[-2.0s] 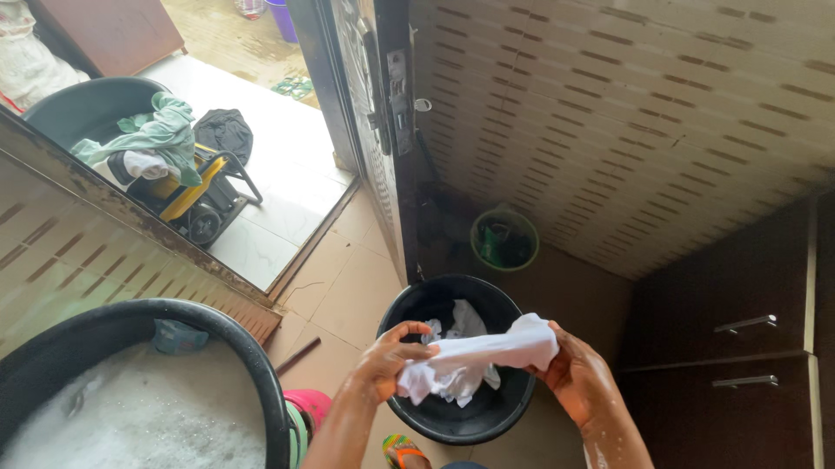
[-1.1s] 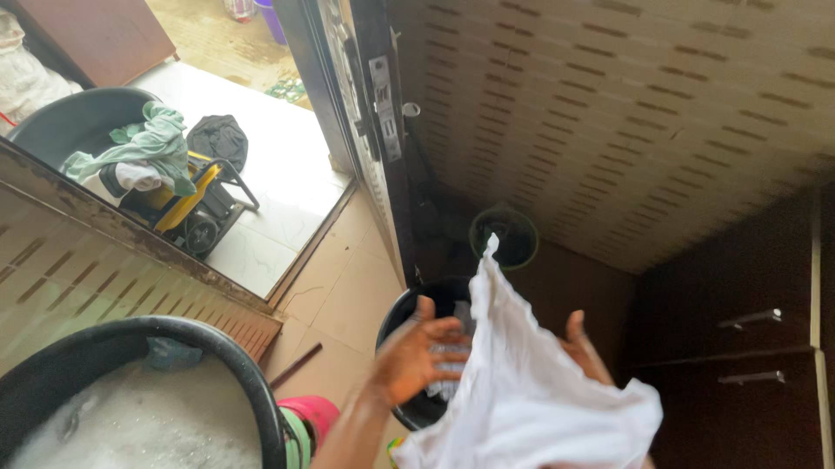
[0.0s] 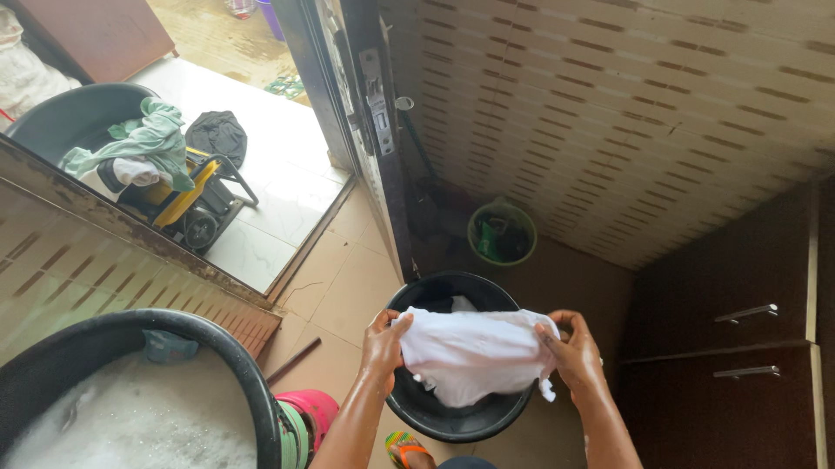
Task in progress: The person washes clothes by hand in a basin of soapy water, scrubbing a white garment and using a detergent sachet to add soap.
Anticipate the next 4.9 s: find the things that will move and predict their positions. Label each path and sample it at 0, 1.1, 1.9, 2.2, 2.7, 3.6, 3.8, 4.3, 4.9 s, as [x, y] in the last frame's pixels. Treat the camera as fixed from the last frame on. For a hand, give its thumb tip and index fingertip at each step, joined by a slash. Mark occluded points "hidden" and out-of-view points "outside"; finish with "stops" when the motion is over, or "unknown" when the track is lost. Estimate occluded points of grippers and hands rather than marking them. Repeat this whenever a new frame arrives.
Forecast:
white garment: [474, 352] [442, 364] stops
blue detergent sachet: [168, 347] [168, 347] [168, 347] [168, 347] [168, 347] [130, 351] [144, 354] [178, 349] [193, 341]
left hand: [407, 316]/[406, 322] [421, 320]/[429, 324] [221, 409]/[242, 400] outside outside [220, 448]/[202, 424] outside/[214, 449] outside outside
right hand: [537, 325]/[547, 327] [473, 299]/[466, 299] [251, 356]/[258, 353] [221, 367]/[247, 328] [244, 340]/[266, 338] [147, 338]/[153, 332] [158, 338]/[161, 340] [190, 343]/[206, 348] [221, 368]/[248, 343]

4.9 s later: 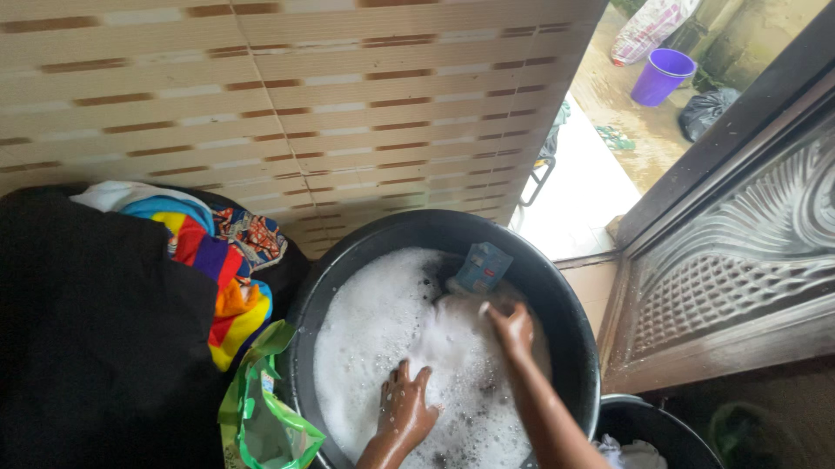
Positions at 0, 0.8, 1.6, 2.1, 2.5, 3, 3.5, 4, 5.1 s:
pinkish-white garment: hidden hidden [422, 378] [427, 397] [454, 372] [480, 334] [449, 350] [437, 381] [449, 385]
blue detergent sachet: [481, 268] [475, 334] [520, 311] [532, 321] [543, 321] [546, 288] [527, 283] [506, 270] [507, 273]
left hand: [433, 413]/[425, 367] [416, 413]/[409, 369] [432, 366]/[437, 323] [441, 360]/[420, 347] [460, 330]/[455, 325] [451, 297]/[453, 277] [417, 312]/[426, 305] [391, 343]/[408, 338] [393, 364]/[407, 349]
right hand: [487, 306]/[509, 306] [483, 331]/[487, 320] [525, 310]/[530, 301] [539, 317]/[546, 306] [550, 316]/[553, 306] [554, 288]/[555, 283] [533, 279]/[536, 269] [509, 271]/[518, 277] [495, 383]/[484, 356]

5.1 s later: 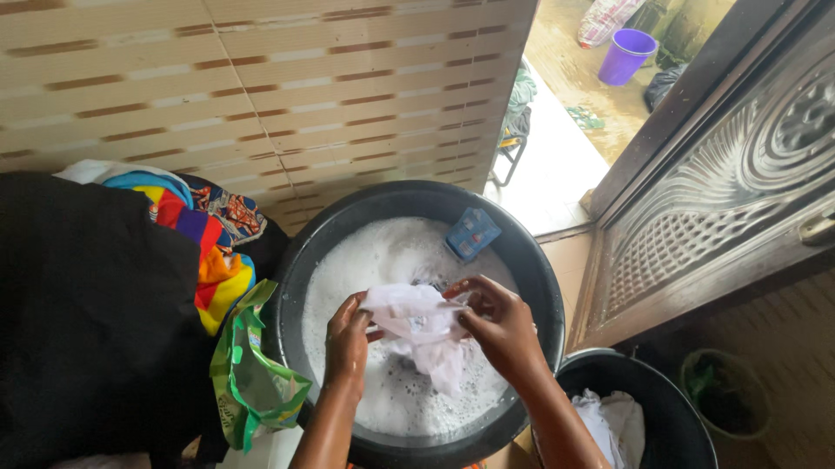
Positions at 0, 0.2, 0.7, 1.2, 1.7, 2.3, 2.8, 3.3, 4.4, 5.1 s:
pinkish-white garment: [420, 326] [415, 342] [420, 345] [431, 350] [414, 354] [413, 309] [439, 339] [433, 292] [423, 332] [438, 341]
left hand: [369, 314]/[382, 302] [375, 312]/[395, 309] [326, 316]/[400, 311] [403, 349]/[387, 361] [387, 328]/[388, 312] [390, 318]/[372, 271] [392, 312]/[392, 313] [386, 299]/[383, 279] [370, 332]/[366, 328] [404, 326]/[407, 323]
right hand: [458, 316]/[448, 295] [418, 331]/[408, 302] [457, 326]/[450, 339] [451, 325]/[458, 311] [454, 371]/[446, 362] [461, 327]/[465, 310] [483, 306]/[464, 323] [488, 303]/[490, 290] [464, 310]/[485, 301] [476, 234]/[493, 237]

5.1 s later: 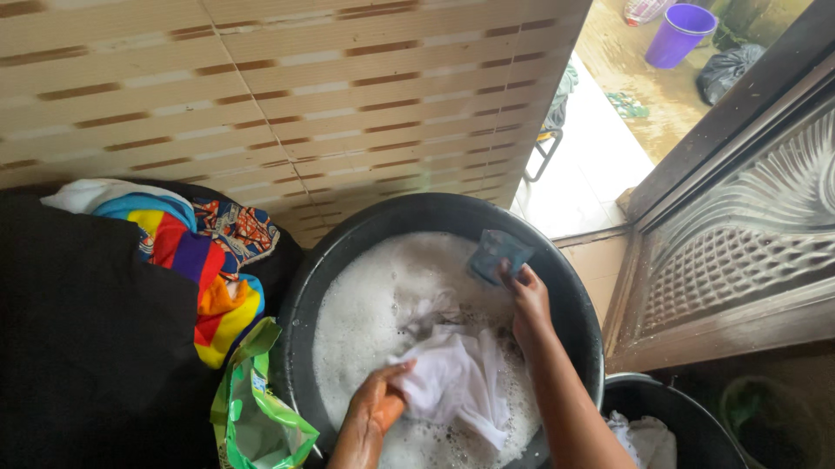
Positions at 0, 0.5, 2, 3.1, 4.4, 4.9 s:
pinkish-white garment: [451, 378] [441, 379] [453, 384] [442, 389] [430, 421] [449, 429]
blue detergent sachet: [500, 258] [494, 355] [516, 323] [506, 264] stops
left hand: [415, 360]/[419, 353] [402, 360]/[422, 340] [398, 350]/[414, 353] [408, 362]/[414, 350] [418, 376]/[425, 390] [416, 417]/[418, 401]
right hand: [500, 259]/[518, 259] [499, 354]/[505, 336] [526, 328]/[516, 317] [455, 348]/[451, 347] [433, 354]/[453, 391] [470, 394]/[464, 384]

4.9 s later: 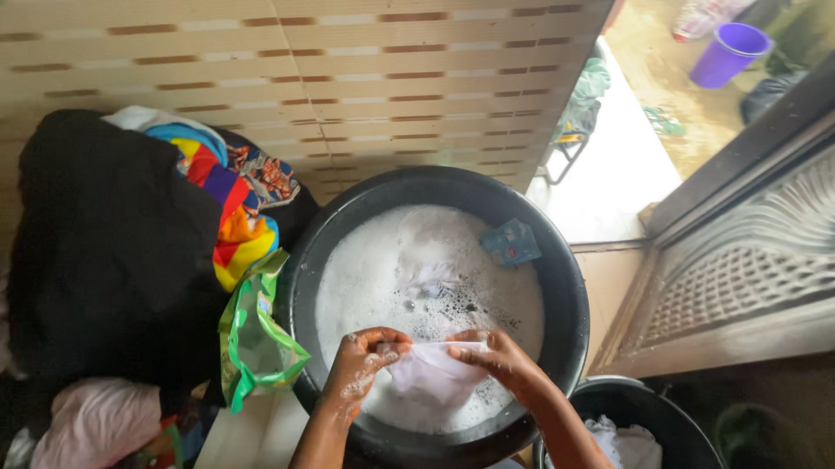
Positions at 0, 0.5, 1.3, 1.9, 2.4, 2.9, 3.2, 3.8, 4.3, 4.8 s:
pinkish-white garment: [434, 373] [442, 350] [415, 357] [425, 371] [416, 357] [417, 382] [420, 371] [409, 393] [415, 374] [417, 382]
left hand: [405, 356]/[410, 344] [414, 355]/[407, 339] [431, 352]/[438, 350] [425, 338]/[432, 343] [419, 338]/[425, 347] [399, 347]/[402, 358] [407, 339]/[417, 352] [411, 343]/[420, 357] [417, 349]/[425, 351] [406, 364]/[411, 360]
right hand: [458, 344]/[454, 341] [471, 312]/[456, 320] [398, 318]/[408, 336] [382, 348]/[383, 337] [422, 322]/[441, 352] [433, 381]/[446, 359] [437, 337]/[433, 343] [391, 346]/[396, 323] [366, 376]/[372, 365] [448, 362]/[488, 351]

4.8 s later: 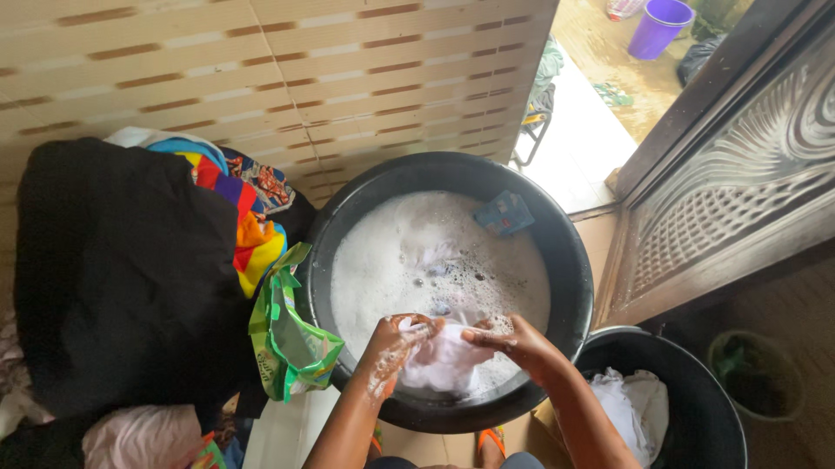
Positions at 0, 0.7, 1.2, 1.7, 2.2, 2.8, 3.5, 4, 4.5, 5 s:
pinkish-white garment: [445, 354] [451, 349] [451, 352] [450, 331] [460, 339] [447, 348] [485, 309] [446, 346] [420, 330] [449, 321]
left hand: [434, 334]/[438, 331] [431, 348]/[430, 337] [439, 346]/[443, 329] [393, 312]/[399, 299] [426, 310]/[434, 310] [421, 291]/[427, 320] [437, 298]/[446, 306] [430, 308]/[451, 308] [428, 300]/[428, 307] [407, 260]/[426, 273]
right hand: [470, 331]/[503, 317] [470, 327]/[475, 325] [456, 329]/[456, 326] [509, 320]/[502, 302] [514, 289]/[498, 296] [443, 280]/[442, 304] [538, 262]/[524, 270] [429, 293]/[430, 296] [417, 300]/[409, 288] [472, 285]/[461, 297]

